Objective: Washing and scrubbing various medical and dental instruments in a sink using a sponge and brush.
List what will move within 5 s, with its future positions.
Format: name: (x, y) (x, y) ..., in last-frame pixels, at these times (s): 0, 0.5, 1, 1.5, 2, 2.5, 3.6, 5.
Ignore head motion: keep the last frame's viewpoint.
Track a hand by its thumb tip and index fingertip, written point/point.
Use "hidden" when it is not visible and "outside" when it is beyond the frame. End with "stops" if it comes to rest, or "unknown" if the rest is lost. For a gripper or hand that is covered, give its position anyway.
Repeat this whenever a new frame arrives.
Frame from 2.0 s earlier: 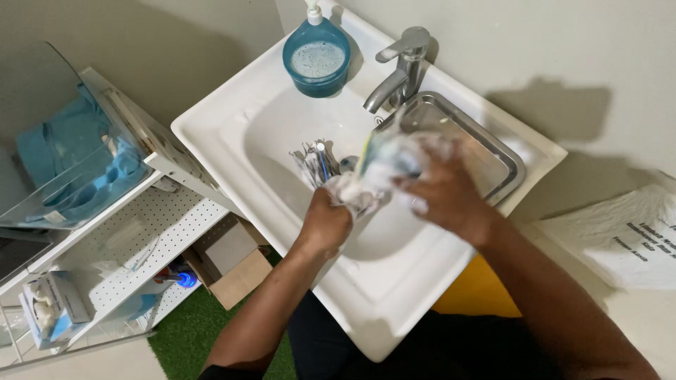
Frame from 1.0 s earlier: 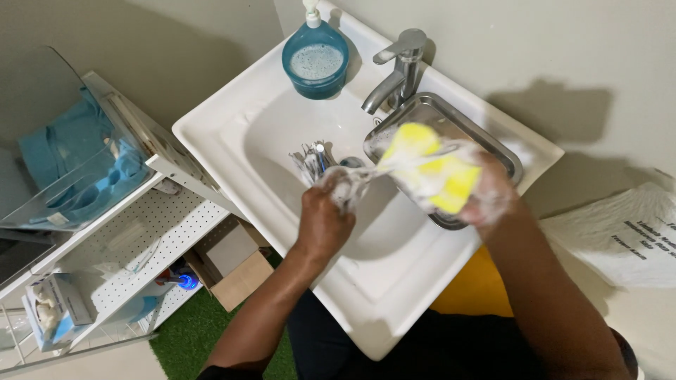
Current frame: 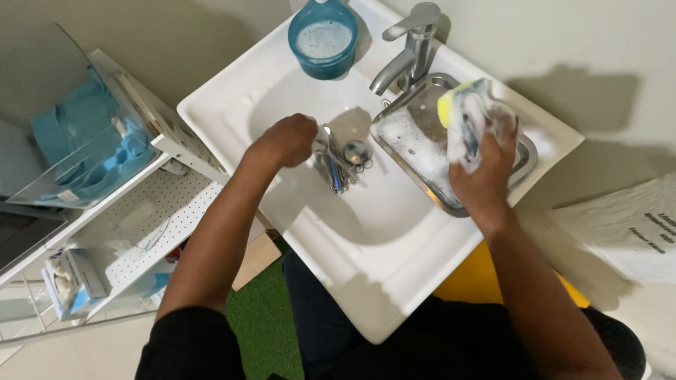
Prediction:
yellow and green sponge: (465, 114) (529, 115) (501, 114) (500, 112) (397, 164) (384, 160) (409, 136) (406, 113)
thin metal dental instrument: hidden hidden hidden hidden (364, 170) (354, 175) (377, 166) (376, 163)
left hand: (300, 143)/(305, 141) (332, 125)/(330, 123) (391, 158)/(394, 155) (392, 157)/(392, 158) (374, 178)/(383, 160) (373, 183)/(373, 174) (372, 192)/(378, 172) (370, 189)/(376, 168)
right hand: (454, 153)/(468, 121) (515, 124)/(554, 102) (495, 119)/(517, 96) (491, 115)/(513, 94) (442, 146)/(447, 120) (411, 193)/(393, 171) (409, 151)/(395, 125) (411, 139)/(408, 133)

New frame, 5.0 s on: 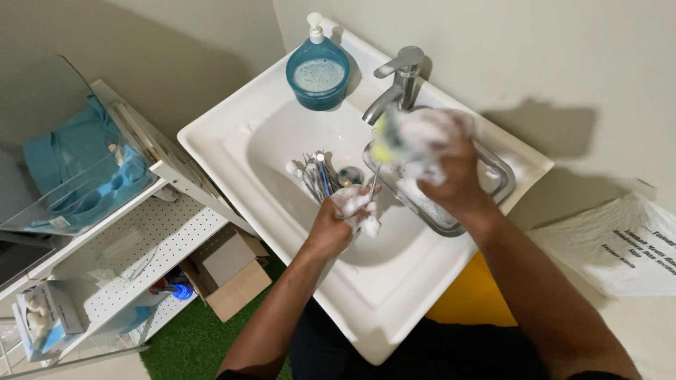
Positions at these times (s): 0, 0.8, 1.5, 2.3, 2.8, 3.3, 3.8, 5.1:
yellow and green sponge: (404, 140) (398, 142) (386, 153) (365, 162) (374, 185) (377, 196) (394, 180) (355, 184)
thin metal dental instrument: (374, 186) (377, 187) (369, 190) (346, 145) (329, 134) (327, 140) (325, 151) (323, 146)
left hand: (369, 210)/(374, 191) (369, 212)/(377, 197) (366, 206)/(373, 192) (346, 184)/(347, 172) (335, 167)/(338, 138) (331, 149)/(332, 130) (307, 125)/(312, 105) (322, 141)/(324, 128)
right hand: (408, 164)/(406, 158) (421, 159)/(412, 140) (399, 193)/(389, 162) (382, 190)/(379, 162) (397, 207)/(387, 179) (397, 214)/(389, 178) (406, 190)/(391, 160) (366, 211)/(359, 179)

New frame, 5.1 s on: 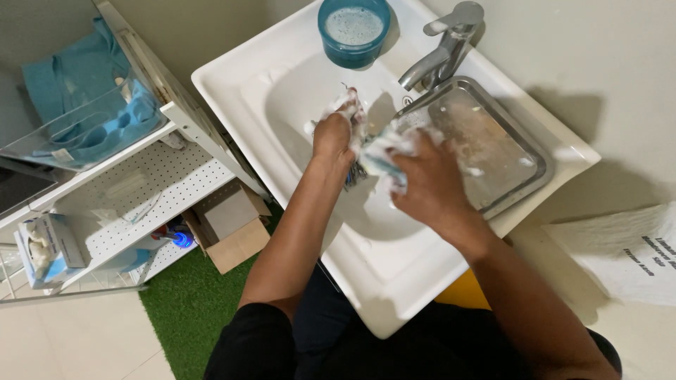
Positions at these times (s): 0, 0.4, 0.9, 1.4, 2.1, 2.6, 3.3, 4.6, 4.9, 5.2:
yellow and green sponge: (387, 158) (398, 177) (393, 193) (403, 191) (472, 135) (563, 138) (562, 137) (489, 134) (482, 136) (480, 138)
thin metal dental instrument: (352, 111) (354, 112) (354, 113) (343, 107) (345, 125) hidden hidden hidden hidden hidden
left hand: (351, 105)/(355, 91) (355, 104)/(356, 91) (354, 110)/(356, 96) (343, 96)/(343, 85) (343, 108)/(345, 104) (381, 128)/(380, 118) (420, 147)/(397, 138) (344, 126)/(333, 127) (363, 145)/(332, 135) (364, 149)/(329, 131)
right hand: (394, 189)/(392, 153) (414, 201)/(385, 181) (415, 210)/(389, 184) (404, 187)/(396, 163) (468, 166)/(480, 134) (539, 155)/(579, 128) (537, 143)/(578, 121) (481, 164)/(490, 147) (472, 163)/(482, 149) (470, 162)/(478, 148)

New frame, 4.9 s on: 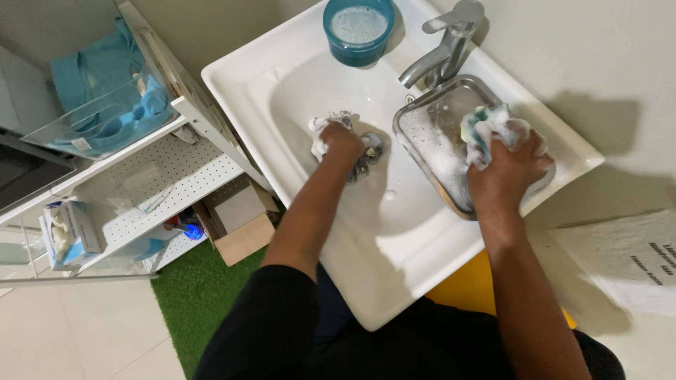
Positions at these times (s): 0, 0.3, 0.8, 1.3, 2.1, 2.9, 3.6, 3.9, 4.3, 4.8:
yellow and green sponge: (485, 131) (482, 132) (484, 133) (485, 136) (455, 133) stops
left hand: (368, 141)/(339, 131) (369, 145)/(335, 127) (362, 149)/(334, 130) (350, 155)/(338, 147) (373, 85)/(384, 90) (366, 100)/(371, 90) (381, 82)/(387, 81) (378, 87)/(384, 85) (335, 83)/(339, 95) (366, 98)/(378, 102)
right hand: (475, 158)/(486, 144) (473, 157)/(482, 143) (474, 150)/(479, 139) (468, 156)/(476, 138) (462, 123)/(466, 91) (398, 87)/(394, 86) (410, 76)/(401, 81) (407, 80)/(398, 81) (427, 93)/(418, 89) (406, 97)/(396, 94)

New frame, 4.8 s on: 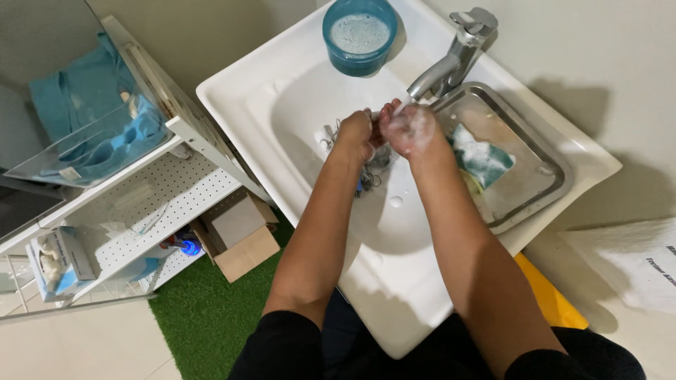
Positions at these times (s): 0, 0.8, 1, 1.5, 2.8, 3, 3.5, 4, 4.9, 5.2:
left hand: (369, 109)/(382, 112) (316, 96)/(319, 105) (320, 94)/(326, 102) (317, 101)/(318, 108) (316, 95)/(318, 102) (317, 96)/(318, 104) (317, 92)/(323, 99) (368, 108)/(375, 106) (372, 83)/(380, 84) (376, 81)/(379, 86)
right hand: (409, 106)/(399, 103) (408, 106)/(397, 105) (410, 104)/(404, 101) (406, 102)/(389, 104) (382, 115)/(372, 122) (382, 118)/(376, 133) (407, 101)/(401, 102) (404, 101)/(395, 101) (400, 78)/(392, 81) (404, 75)/(393, 85)

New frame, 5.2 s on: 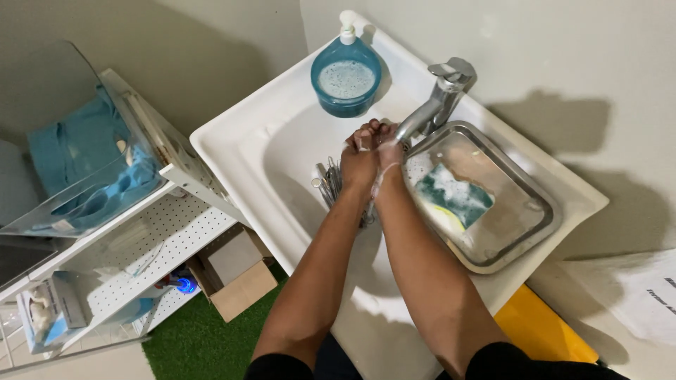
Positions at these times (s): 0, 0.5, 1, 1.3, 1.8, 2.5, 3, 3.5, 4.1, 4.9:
bunch of metal dental instruments: (333, 184) (333, 184) (333, 184) (333, 184) (333, 184) (333, 184) (333, 184) (333, 184) (340, 209) (340, 193)
left hand: (365, 128)/(369, 132) (364, 134)/(380, 134) (378, 150)/(381, 138) (387, 159)/(393, 134) (382, 152)/(387, 125) (333, 160)/(330, 162) (336, 157)/(330, 162) (322, 144)/(320, 154) (350, 179)/(350, 162) (339, 161)/(332, 163)
right hand: (392, 120)/(383, 129) (393, 128)/(391, 132) (394, 139)/(381, 136) (417, 138)/(403, 137) (419, 133)/(403, 129) (415, 132)/(394, 136) (387, 141)/(381, 140) (376, 143)/(374, 143) (368, 196)/(364, 195) (330, 207)/(344, 200)

